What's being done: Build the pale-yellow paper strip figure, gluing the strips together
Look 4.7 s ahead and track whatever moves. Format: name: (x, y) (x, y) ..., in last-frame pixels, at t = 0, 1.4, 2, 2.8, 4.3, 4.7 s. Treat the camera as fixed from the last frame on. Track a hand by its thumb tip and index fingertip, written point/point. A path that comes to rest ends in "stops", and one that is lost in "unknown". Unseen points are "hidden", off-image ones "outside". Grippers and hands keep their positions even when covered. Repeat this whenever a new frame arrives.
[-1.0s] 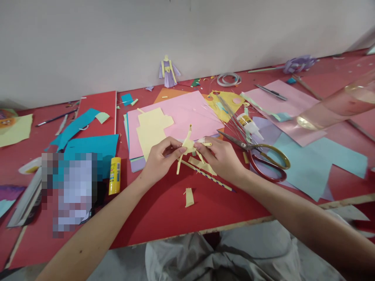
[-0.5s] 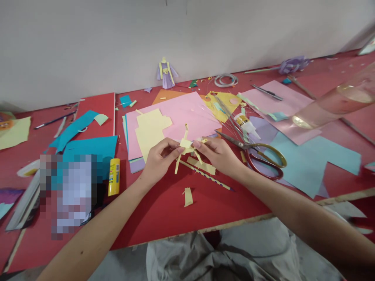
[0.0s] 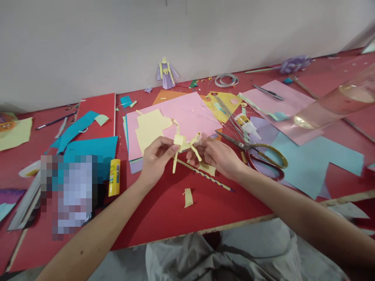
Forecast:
pale-yellow paper strip figure: (182, 144) (188, 146) (187, 148) (193, 157) (189, 152) (192, 151)
left hand: (178, 146)/(173, 147) (184, 149)/(181, 151) (181, 150)/(181, 149) (185, 158)/(194, 157) (187, 158)/(187, 151) (185, 153)/(186, 150)
right hand: (200, 134)/(190, 150) (180, 166)/(187, 171) (195, 155)/(190, 140) (197, 155)/(196, 155) (194, 148)/(190, 148) (198, 146)/(190, 147)

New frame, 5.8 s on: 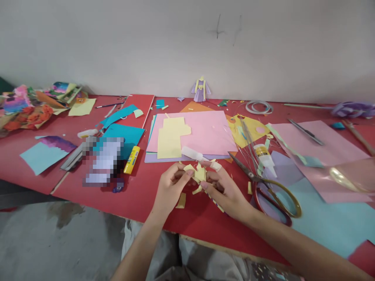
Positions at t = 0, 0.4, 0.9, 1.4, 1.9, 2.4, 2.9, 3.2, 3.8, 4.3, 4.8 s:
pale-yellow paper strip figure: (198, 173) (199, 176) (201, 172) (210, 172) (204, 173) (197, 175) (196, 175) (199, 175) (200, 174) (199, 173) (202, 175)
left hand: (192, 171)/(190, 175) (183, 167)/(183, 173) (185, 169)/(185, 173) (178, 167)/(178, 171) (178, 167)/(173, 156) (191, 174)/(189, 177) (189, 175)/(190, 175) (194, 181)/(198, 178) (196, 182)/(200, 180) (197, 181)/(195, 175) (195, 180)/(195, 174)
right hand: (203, 182)/(199, 164) (205, 183)/(198, 169) (213, 172)/(206, 170) (220, 173)/(215, 163) (219, 174)/(211, 171) (207, 183)/(202, 179) (203, 188)/(197, 186) (204, 187)/(200, 189) (204, 184)/(203, 180) (202, 184)/(199, 180) (203, 184)/(200, 177)

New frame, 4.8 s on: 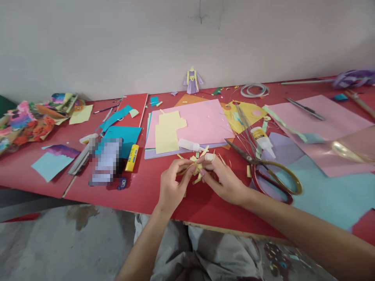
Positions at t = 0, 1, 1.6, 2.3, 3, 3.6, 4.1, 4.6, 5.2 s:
pale-yellow paper strip figure: (199, 164) (199, 172) (212, 171) (205, 147) (209, 150) (209, 153) (209, 152) (210, 154) (212, 156)
left hand: (193, 169)/(193, 164) (186, 175)/(202, 172) (204, 166)/(210, 163) (206, 145)/(200, 151) (210, 149)/(206, 154) (211, 152)/(211, 156) (212, 152)/(208, 158) (212, 153)/(207, 160) (212, 155)/(207, 161)
right hand: (201, 172)/(197, 165) (203, 168)/(201, 167) (208, 162)/(205, 162) (209, 153)/(207, 156) (212, 149)/(214, 153) (213, 154)/(213, 156) (211, 152)/(211, 155) (213, 154)/(211, 156) (213, 154)/(213, 159)

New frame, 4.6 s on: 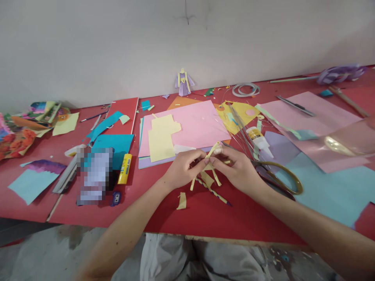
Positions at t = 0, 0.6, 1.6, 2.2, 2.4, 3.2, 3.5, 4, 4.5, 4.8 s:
left hand: (211, 159)/(206, 166) (210, 161)/(205, 168) (208, 160)/(205, 166) (207, 162)/(203, 167) (206, 163)/(202, 168) (205, 163)/(201, 167) (205, 163)/(203, 166) (205, 163)/(200, 168) stops

